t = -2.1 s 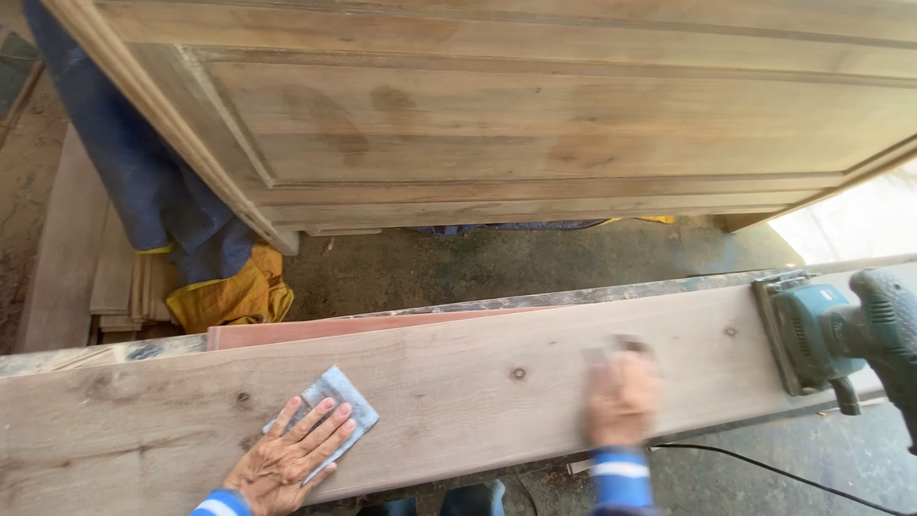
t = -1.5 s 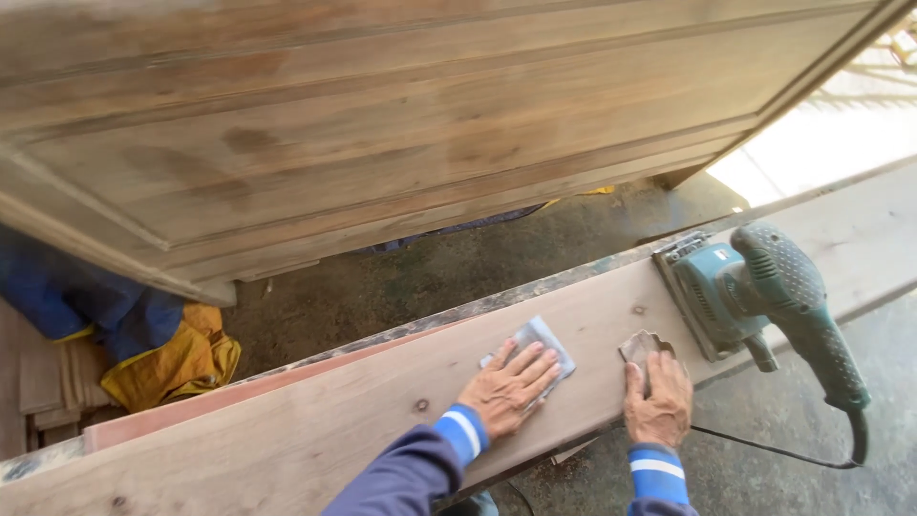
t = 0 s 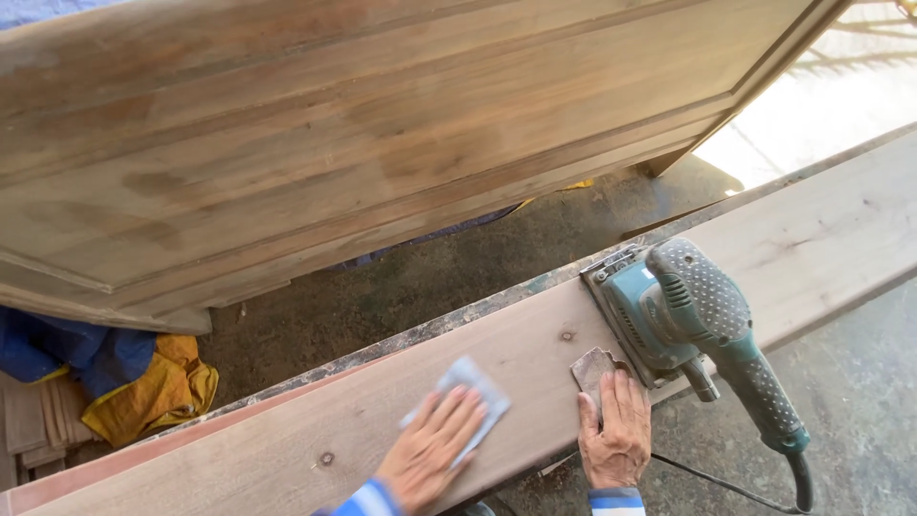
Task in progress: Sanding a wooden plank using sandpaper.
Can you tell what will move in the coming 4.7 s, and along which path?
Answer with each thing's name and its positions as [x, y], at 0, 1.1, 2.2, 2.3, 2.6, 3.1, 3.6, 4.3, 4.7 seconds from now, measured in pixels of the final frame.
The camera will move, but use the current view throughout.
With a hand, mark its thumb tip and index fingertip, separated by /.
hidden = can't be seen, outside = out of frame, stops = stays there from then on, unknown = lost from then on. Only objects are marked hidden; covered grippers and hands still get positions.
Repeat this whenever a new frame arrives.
light blue sandpaper sheet: [458, 409] [519, 328] [262, 463] stops
worn brown sandpaper piece: [599, 378] [605, 379] [392, 436] [452, 399] [437, 399] [443, 403] [466, 385] [407, 430] [351, 444]
left hand: [479, 453]/[485, 402] [539, 372]/[537, 327] [297, 497]/[280, 452] [296, 498]/[279, 452] [296, 497]/[280, 452] [297, 499]/[279, 454] stops
right hand: [582, 396]/[609, 376] [588, 396]/[613, 376] [396, 452]/[397, 421] [436, 426]/[437, 399] [426, 418]/[427, 396] [433, 418]/[436, 393] [457, 402]/[456, 386] [421, 433]/[409, 417] [374, 453]/[370, 425]

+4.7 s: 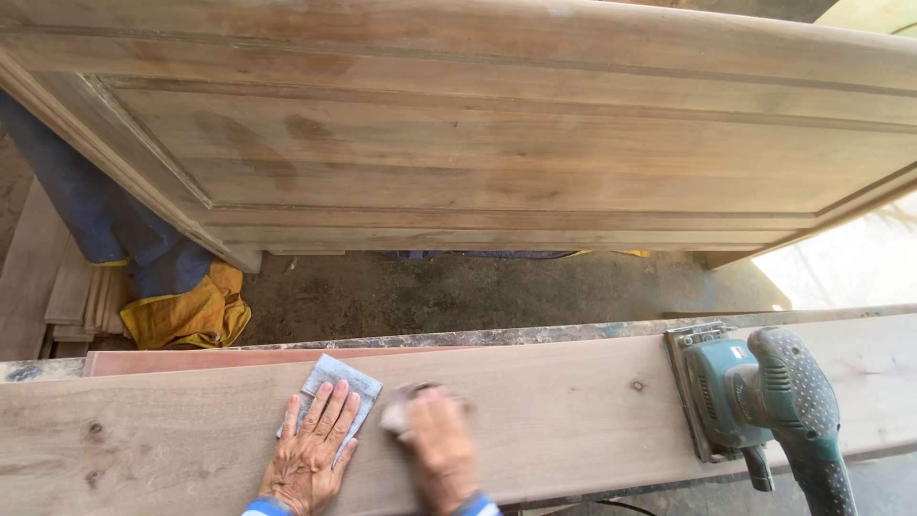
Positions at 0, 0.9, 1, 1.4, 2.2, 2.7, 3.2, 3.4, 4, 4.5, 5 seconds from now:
light blue sandpaper sheet: [332, 401] [260, 432] [260, 430] [263, 430] [270, 423] [279, 428] [275, 426] [278, 430] [274, 430] [271, 434] [181, 461]
worn brown sandpaper piece: [418, 410] [616, 418] [528, 418] [621, 453] [486, 476] [600, 442] [587, 388] [410, 413] [476, 379] [342, 398] [438, 372]
left hand: [353, 444]/[353, 398] [270, 481]/[276, 435] [272, 479]/[278, 433] [272, 478]/[278, 433] [283, 449]/[288, 424] [288, 463]/[297, 430] [287, 477]/[293, 434] [288, 477]/[296, 435] [288, 482]/[295, 436] [281, 484]/[292, 437] [200, 505]/[202, 454]
right hand: [436, 425]/[440, 398] [587, 417]/[593, 409] [508, 420]/[508, 418] [595, 449]/[595, 449] [492, 478]/[494, 468] [587, 438]/[584, 436] [564, 395]/[576, 383] [408, 428]/[417, 401] [470, 389]/[472, 374] [357, 405]/[366, 377] [431, 387]/[438, 363]

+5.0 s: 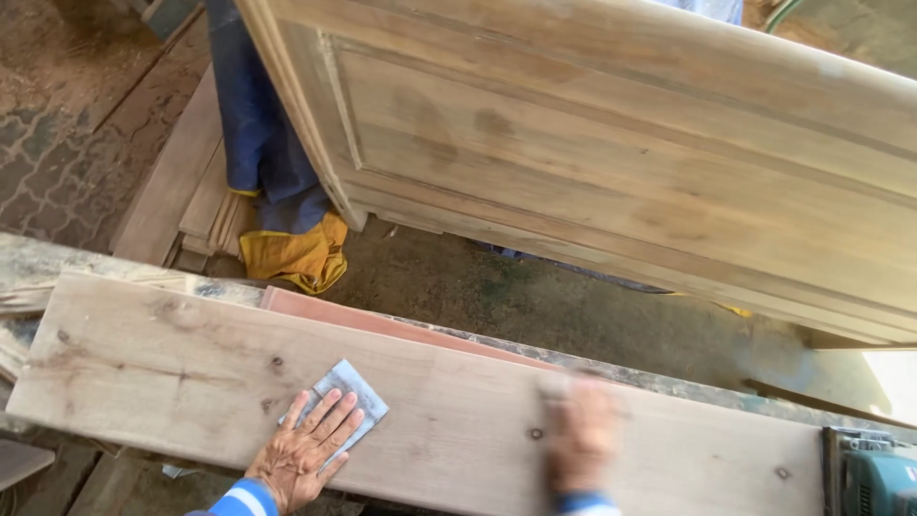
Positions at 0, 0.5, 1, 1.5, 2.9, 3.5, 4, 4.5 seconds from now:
light blue sandpaper sheet: [337, 409] [327, 411] [332, 404] [328, 400] [332, 387] [341, 396] stops
worn brown sandpaper piece: [575, 396] [694, 416] [669, 435] [637, 446] [634, 449] [667, 449] [729, 461] [654, 469]
left hand: [344, 453]/[358, 409] [331, 459]/[350, 416] [330, 457]/[350, 415] [330, 451]/[348, 411] [364, 417]/[348, 374] [377, 412]/[349, 375] stops
right hand: [564, 408]/[577, 387] [665, 416]/[680, 405] [636, 440]/[648, 424] [607, 450]/[613, 439] [630, 464]/[629, 439] [657, 468]/[649, 443] [700, 472]/[701, 448] [649, 488]/[647, 462]

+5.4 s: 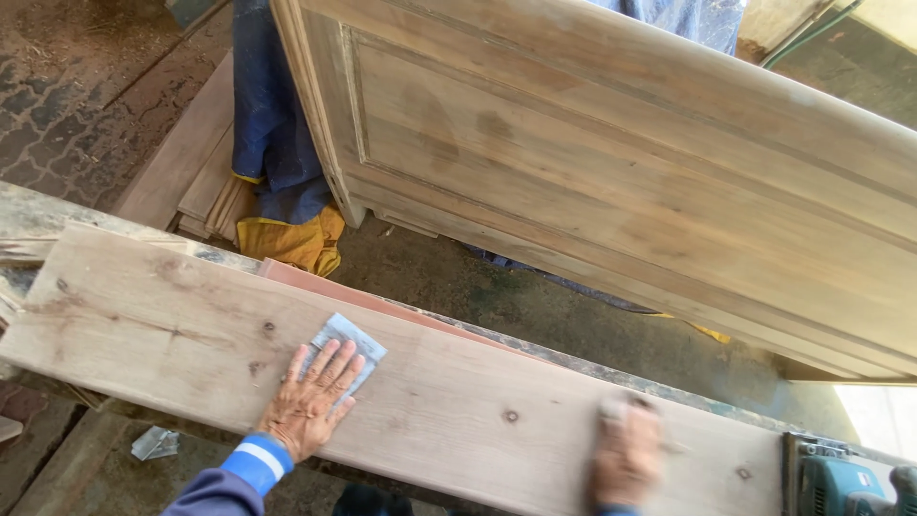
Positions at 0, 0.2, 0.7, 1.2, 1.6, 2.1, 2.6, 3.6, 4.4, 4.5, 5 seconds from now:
light blue sandpaper sheet: [338, 358] [335, 352] [238, 312] [236, 316] [236, 316] [265, 321] [502, 372] [500, 372] [508, 375] [506, 374] [502, 371]
worn brown sandpaper piece: [626, 417] [419, 370] [390, 350] [548, 390] [468, 353] [381, 412] [564, 430] [720, 433] [614, 451] [721, 465] [683, 472]
left hand: [351, 400]/[360, 355] [334, 392]/[345, 348] [252, 357]/[260, 313] [250, 360]/[258, 315] [250, 357]/[258, 314] [280, 361]/[283, 320] [495, 420]/[521, 383] [495, 417]/[521, 383] [505, 419]/[531, 385] [504, 420]/[529, 384] [499, 416]/[523, 380]
right hand: [610, 421]/[626, 408] [414, 390]/[418, 361] [401, 368]/[406, 342] [514, 384]/[529, 373] [457, 364]/[464, 341] [380, 432]/[388, 403] [564, 437]/[581, 424] [686, 428]/[695, 423] [605, 461]/[612, 443] [697, 463]/[699, 453] [673, 464]/[666, 464]

